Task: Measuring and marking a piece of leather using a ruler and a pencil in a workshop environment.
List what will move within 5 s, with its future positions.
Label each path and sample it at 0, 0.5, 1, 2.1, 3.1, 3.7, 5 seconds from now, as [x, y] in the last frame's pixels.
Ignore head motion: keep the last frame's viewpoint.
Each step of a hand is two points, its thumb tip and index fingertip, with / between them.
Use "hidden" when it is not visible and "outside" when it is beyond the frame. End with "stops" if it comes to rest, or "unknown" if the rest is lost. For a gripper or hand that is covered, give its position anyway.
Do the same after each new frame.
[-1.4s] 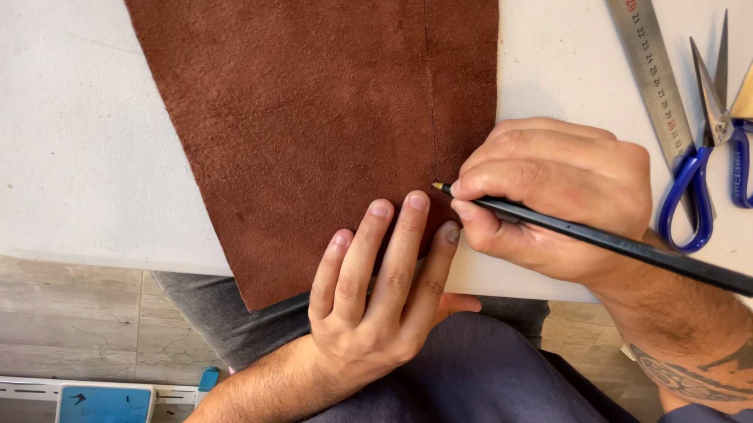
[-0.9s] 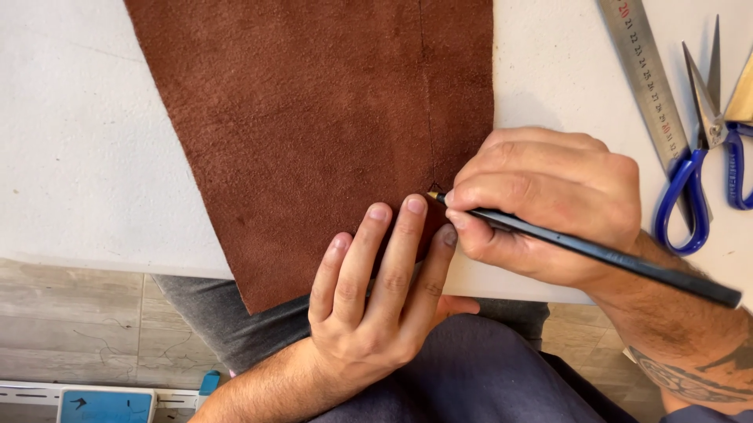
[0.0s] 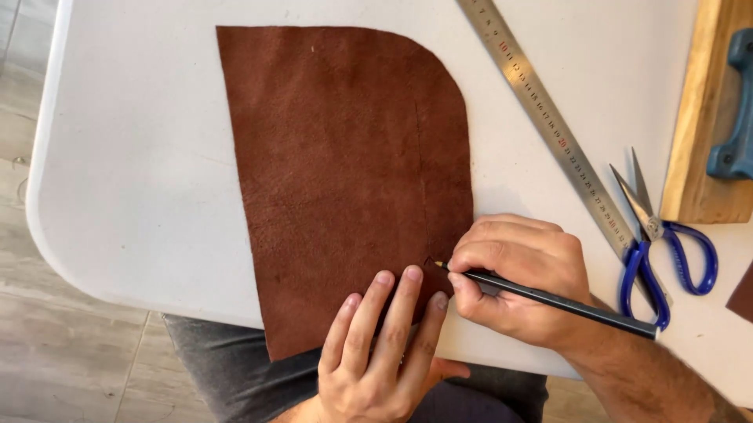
brown leather piece with rounded corners: [347, 176] [349, 190] [349, 197] [341, 249] [332, 234] [332, 234] [361, 246]
black pen: [548, 298] [536, 306] [534, 298] [539, 162] [527, 154] [524, 156] [543, 203]
left hand: [469, 384]/[442, 297] [474, 385]/[444, 297] [473, 387]/[441, 294] [392, 221]/[397, 187] [392, 207]/[393, 162] [392, 207]/[393, 162] [396, 209]/[373, 162]
right hand: [444, 267]/[455, 277] [440, 278]/[446, 275] [445, 266]/[451, 271] [464, 197]/[454, 189] [445, 175]/[440, 174] [442, 174]/[438, 172] [458, 177]/[460, 178]

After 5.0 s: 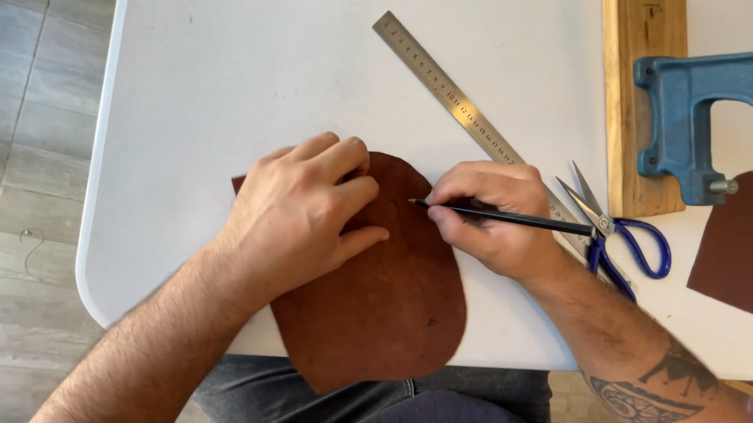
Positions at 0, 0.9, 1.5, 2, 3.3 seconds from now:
black pen: [502, 216] [485, 222] [486, 221] [484, 227] [496, 196]
right hand: [432, 203]/[434, 203] [415, 203]/[423, 210] [417, 199]/[424, 203] [413, 207]/[420, 215] [444, 180]/[439, 166]

